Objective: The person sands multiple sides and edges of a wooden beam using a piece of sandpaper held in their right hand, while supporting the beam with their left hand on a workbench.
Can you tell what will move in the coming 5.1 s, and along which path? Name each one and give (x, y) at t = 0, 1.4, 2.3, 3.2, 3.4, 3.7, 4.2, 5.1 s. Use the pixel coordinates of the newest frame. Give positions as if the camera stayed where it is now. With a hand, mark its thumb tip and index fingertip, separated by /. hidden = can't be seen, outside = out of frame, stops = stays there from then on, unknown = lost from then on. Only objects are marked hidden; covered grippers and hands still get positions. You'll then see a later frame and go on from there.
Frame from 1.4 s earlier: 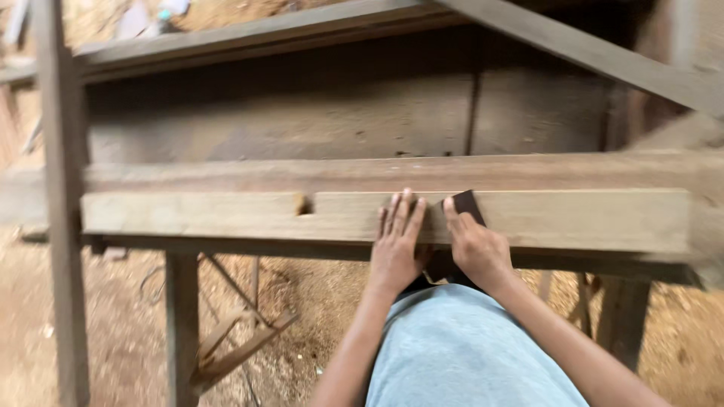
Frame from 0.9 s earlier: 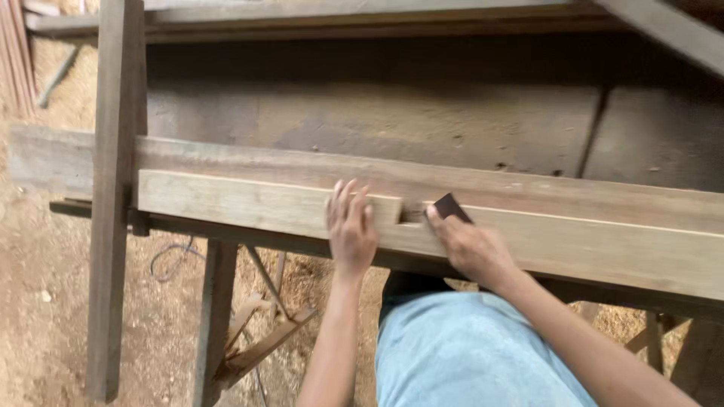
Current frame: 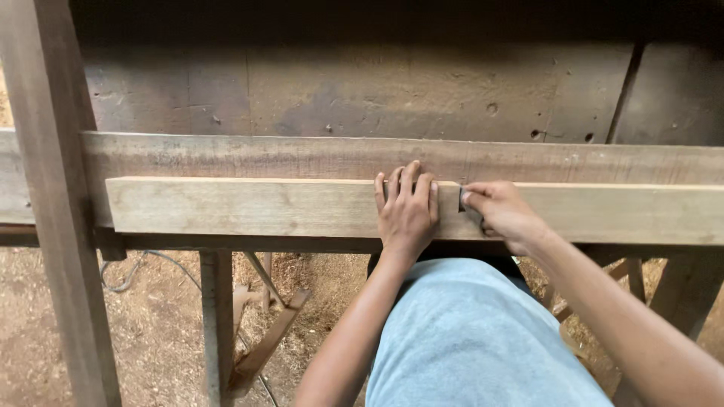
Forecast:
long pale wooden beam: (509, 211) (509, 207) (478, 173) (442, 202) (435, 201) (452, 200) (492, 201) (490, 213)
dark folded sandpaper: (472, 208) (540, 223) (525, 169) (477, 199) (471, 200) (517, 202) (620, 196) (689, 209)
left hand: (434, 186)/(428, 180) (449, 238)/(458, 199) (486, 199)/(476, 157) (424, 222)/(422, 190) (418, 221)/(421, 187) (459, 243)/(464, 169) (554, 238)/(576, 171) (571, 230)/(591, 203)
right hand: (464, 200)/(455, 202) (514, 235)/(534, 203) (499, 208)/(547, 136) (446, 232)/(463, 171) (444, 233)/(455, 173) (503, 222)/(510, 163) (598, 213)/(614, 163) (662, 249)/(671, 203)

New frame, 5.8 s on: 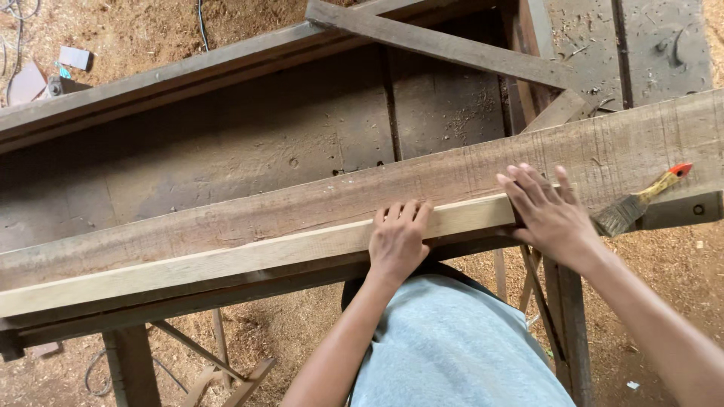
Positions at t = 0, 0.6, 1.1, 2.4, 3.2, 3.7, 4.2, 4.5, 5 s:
long pale wooden beam: (283, 251) (276, 253) (282, 251) (309, 244) (260, 250) (245, 256) (211, 265) (216, 262) (176, 273)
dark folded sandpaper: (527, 203) (543, 201) (538, 204) (378, 223) (298, 231) (262, 239) (206, 253) (227, 252) (152, 259)
left hand: (416, 238)/(427, 203) (415, 233)/(427, 207) (414, 239)/(424, 207) (338, 265)/(318, 210) (264, 275)/(234, 232) (240, 287)/(203, 241) (186, 289)/(156, 249) (170, 298)/(128, 252) (143, 301)/(97, 262)
right hand: (508, 239)/(497, 181) (531, 231)/(521, 178) (510, 238)/(510, 180) (375, 260)/(357, 193) (312, 263)/(277, 210) (269, 273)/(226, 220) (213, 286)/(165, 231) (225, 282)/(202, 233) (144, 302)/(133, 238)

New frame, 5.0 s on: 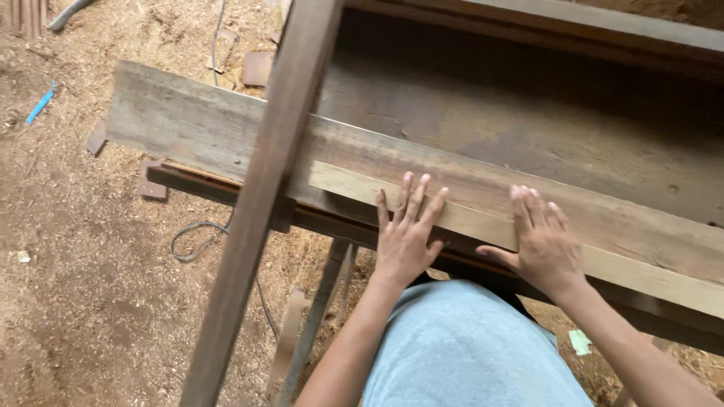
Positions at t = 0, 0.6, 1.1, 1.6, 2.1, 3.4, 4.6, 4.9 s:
long pale wooden beam: (571, 257) (545, 246) (542, 246) (557, 248) (560, 249) (564, 253) (499, 232) (502, 230)
dark folded sandpaper: (535, 224) (502, 217) (405, 185) (371, 176) (415, 190) (504, 229) (331, 172) (334, 172)
left hand: (444, 246)/(445, 188) (406, 238)/(412, 182) (377, 199)/(358, 158) (362, 199)/(354, 161) (390, 195)/(385, 166) (415, 196)/(416, 178) (283, 193)/(304, 162) (297, 188)/(306, 161)
right hand: (478, 256)/(513, 187) (444, 238)/(486, 180) (373, 209)/(389, 143) (347, 179)/(349, 133) (397, 205)/(403, 153) (460, 243)/(493, 216) (339, 214)/(320, 180) (342, 212)/(324, 179)

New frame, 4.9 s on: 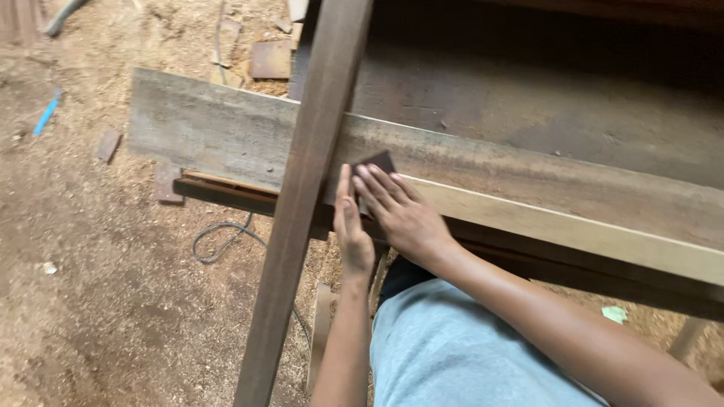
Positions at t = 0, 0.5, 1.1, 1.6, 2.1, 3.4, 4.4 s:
long pale wooden beam: (577, 232) (590, 237) (576, 232) (600, 238) (611, 243) (604, 240) (647, 250)
dark folded sandpaper: (374, 174) (399, 176) (431, 185) (453, 190) (497, 216) (510, 207) (580, 226)
left hand: (342, 197)/(345, 165) (373, 191)/(359, 164) (397, 208)/(385, 175) (420, 228)/(411, 192) (437, 238)/(435, 198) (464, 225)/(463, 186) (508, 261)/(548, 207)
right hand: (386, 217)/(365, 183) (413, 220)/(391, 188) (437, 229)/(416, 194) (465, 236)/(447, 201) (490, 255)/(482, 220) (471, 239)/(493, 198) (551, 253)/(577, 217)

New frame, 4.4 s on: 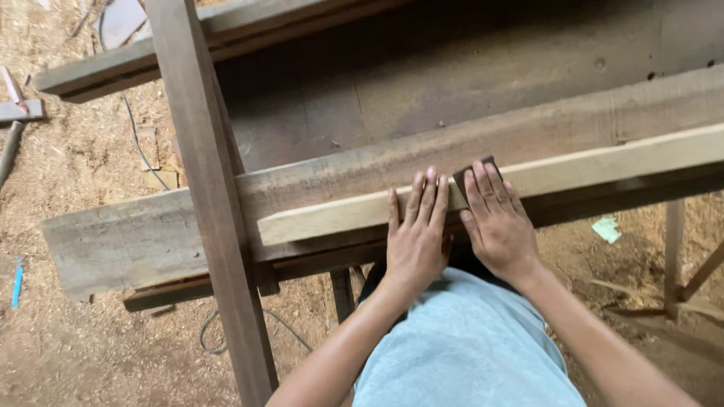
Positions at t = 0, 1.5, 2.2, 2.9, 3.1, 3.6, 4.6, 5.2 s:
long pale wooden beam: (537, 177) (603, 164) (665, 150) (668, 155) (676, 153) (689, 149) (689, 147) (683, 143)
dark folded sandpaper: (477, 181) (610, 155) (683, 139) outside outside outside outside outside
left hand: (440, 238)/(441, 178) (524, 226)/(539, 156) (605, 210)/(615, 147) (708, 189)/outside outside outside outside outside
right hand: (467, 215)/(471, 175) (579, 191)/(604, 144) (659, 172)/(686, 122) outside outside outside outside outside

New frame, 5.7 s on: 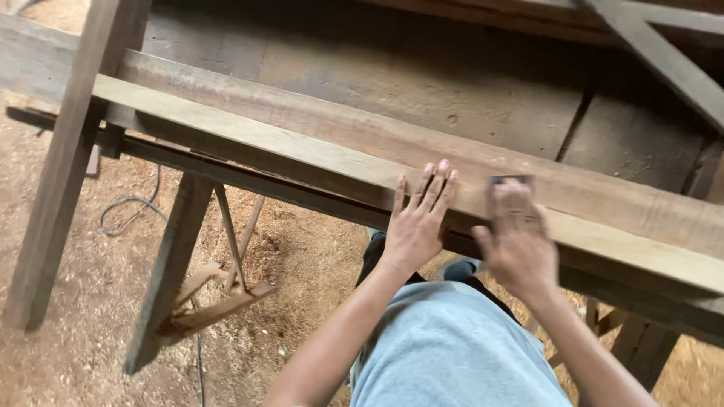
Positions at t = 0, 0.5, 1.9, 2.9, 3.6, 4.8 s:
long pale wooden beam: (413, 184) (388, 175) (341, 165) (274, 146) (225, 127) (310, 146)
dark folded sandpaper: (511, 194) (448, 177) (311, 147) (212, 115) (177, 106) (154, 86)
left hand: (431, 227)/(451, 174) (391, 211)/(396, 157) (289, 189)/(285, 133) (216, 166)/(192, 111) (181, 126)/(169, 87) (132, 95)/(167, 73)
right hand: (475, 229)/(500, 185) (409, 211)/(439, 166) (295, 193)/(298, 142) (199, 164)/(204, 115) (175, 128)/(180, 106) (251, 148)/(264, 122)

